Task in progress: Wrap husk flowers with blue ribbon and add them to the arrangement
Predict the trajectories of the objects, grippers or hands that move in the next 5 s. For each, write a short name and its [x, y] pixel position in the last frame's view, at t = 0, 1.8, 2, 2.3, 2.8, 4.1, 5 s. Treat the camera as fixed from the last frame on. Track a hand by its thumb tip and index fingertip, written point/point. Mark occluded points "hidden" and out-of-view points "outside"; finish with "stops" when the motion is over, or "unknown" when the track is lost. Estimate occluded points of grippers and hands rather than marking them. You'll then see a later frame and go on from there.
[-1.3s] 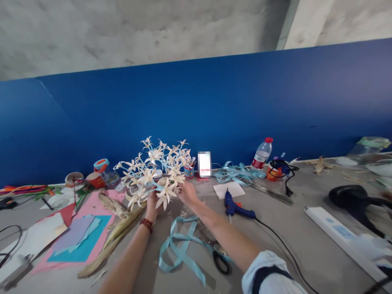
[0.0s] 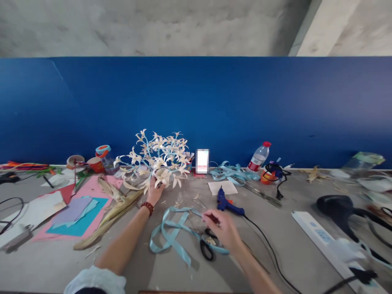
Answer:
long light blue ribbon: [175, 234] [175, 234] [175, 234] [175, 234] [176, 217] [152, 209] [152, 209]
black-handled scissors: [206, 241] [206, 241] [206, 241] [206, 241] [206, 241] [214, 224] [182, 223]
small husk scrap: hidden hidden hidden hidden hidden [208, 233] [177, 261]
right hand: [204, 216]/[203, 220] [232, 237]/[221, 203] [200, 252]/[200, 219] [240, 231]/[237, 222] [213, 236]/[209, 235] [210, 230]/[210, 222] [210, 235]/[206, 230]

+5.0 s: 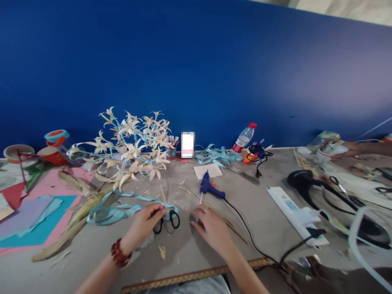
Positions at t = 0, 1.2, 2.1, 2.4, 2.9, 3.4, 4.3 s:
long light blue ribbon: [126, 209] [126, 209] [129, 214] [123, 216] stops
black-handled scissors: [167, 216] [169, 181] [165, 182] stops
short dried corn husk: [78, 184] [78, 184] [78, 184] [78, 184] [74, 182] [71, 184] [63, 190]
left hand: [166, 210]/[162, 220] [167, 176]/[167, 172] [125, 217]/[134, 215] [132, 231]/[143, 219] [102, 185]/[108, 180] unknown
right hand: [196, 221]/[192, 217] [213, 216]/[209, 217] [208, 211]/[204, 209] [188, 212]/[183, 215] [169, 226]/[167, 229] [179, 228]/[176, 231] [176, 228]/[179, 228]

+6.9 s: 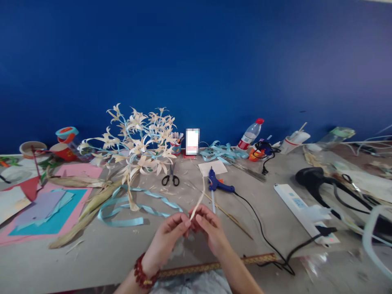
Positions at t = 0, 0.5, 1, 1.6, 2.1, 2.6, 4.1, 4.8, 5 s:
thin wooden stick: [227, 215] [227, 215] [227, 215] [227, 215] [227, 215] [223, 208] [181, 216] [180, 223] [180, 224]
narrow pale husk strip: [199, 202] [200, 205] [207, 216] [205, 208] [204, 208] [191, 200] [197, 207] [183, 214] [186, 232]
left hand: [190, 220]/[189, 229] [189, 222]/[189, 229] [187, 222]/[189, 232] [189, 223]/[192, 228] [186, 223]/[186, 232] [180, 218]/[182, 220] [184, 223]/[186, 227] [182, 226]/[184, 236] [180, 227]/[182, 236]
right hand: [195, 214]/[192, 216] [191, 219]/[193, 222] [197, 220]/[197, 228] [197, 213]/[198, 218] [200, 211]/[198, 220] [233, 212]/[233, 217] [188, 221]/[188, 235] [186, 222]/[189, 242] [186, 223]/[189, 245]

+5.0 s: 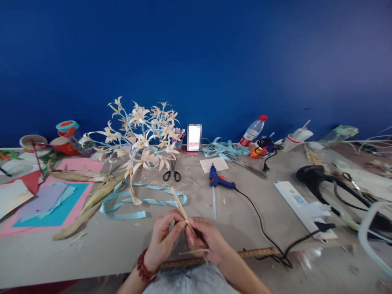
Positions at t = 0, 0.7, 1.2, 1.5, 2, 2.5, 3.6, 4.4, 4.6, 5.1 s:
thin wooden stick: [186, 218] [185, 216] [187, 214] [184, 214] [185, 216] [187, 216] [193, 210] [184, 218] [184, 221] [187, 223]
narrow pale husk strip: [189, 226] [193, 205] [196, 211] [197, 211] [192, 210] [194, 208] [200, 205] [190, 212] [187, 215] [189, 228]
left hand: [183, 221]/[185, 230] [179, 223]/[183, 226] [179, 221]/[182, 222] [182, 217]/[184, 221] [178, 220]/[180, 225] [183, 224]/[185, 220] [181, 216]/[183, 220] [183, 220]/[184, 224] [184, 224]/[184, 226] [184, 225]/[183, 227]
right hand: [189, 218]/[192, 239] [189, 218]/[190, 240] [191, 215]/[191, 237] [188, 216]/[186, 234] [190, 218]/[192, 240] [191, 218]/[191, 240] [194, 213]/[192, 230] [189, 219]/[193, 239] [189, 222]/[193, 244] [191, 222]/[197, 246]

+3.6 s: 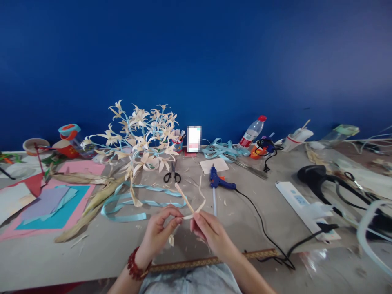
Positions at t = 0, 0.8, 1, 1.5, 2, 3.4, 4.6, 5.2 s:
thin wooden stick: [192, 211] [183, 219] [183, 221] stops
narrow pale husk strip: [200, 206] [189, 213] [186, 216] [189, 228] [187, 223] stops
left hand: [181, 217]/[182, 220] [183, 220]/[184, 225] [184, 225]/[184, 227] [184, 225]/[182, 228] [182, 229]/[184, 231] [179, 226]/[180, 227] [184, 227]/[185, 226] [184, 230]/[186, 228]
right hand: [194, 213]/[192, 231] [188, 219]/[193, 240] [189, 222]/[193, 245] [190, 222]/[197, 247] [190, 223]/[197, 248] [190, 223]/[198, 246] [190, 222]/[195, 245] [189, 224]/[196, 249]

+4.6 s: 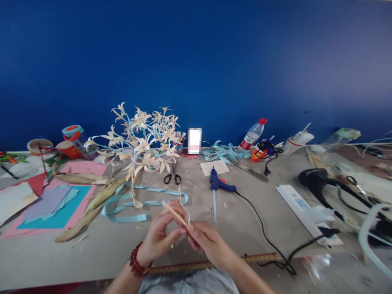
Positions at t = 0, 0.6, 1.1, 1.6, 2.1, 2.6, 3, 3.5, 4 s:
thin wooden stick: [184, 223] [184, 223] [195, 224] [224, 205] [233, 210] [210, 207] [203, 222] stops
narrow pale husk strip: [188, 222] [187, 224] [186, 234] [179, 199] [175, 200] [171, 198] [171, 204] [156, 210] [154, 204]
left hand: [184, 228]/[185, 227] [183, 231]/[186, 230] [177, 233]/[177, 237] [169, 206]/[170, 211] [170, 207]/[170, 208] [169, 206]/[168, 197] [165, 205]/[163, 194] [163, 212]/[162, 212] [160, 206]/[160, 203]
right hand: [190, 224]/[195, 247] [189, 226]/[196, 251] [200, 224]/[212, 248] [231, 214]/[223, 206] [244, 216]/[236, 212] [214, 209]/[209, 202] [174, 223]/[176, 227] [174, 200]/[176, 203] [179, 177]/[181, 175]

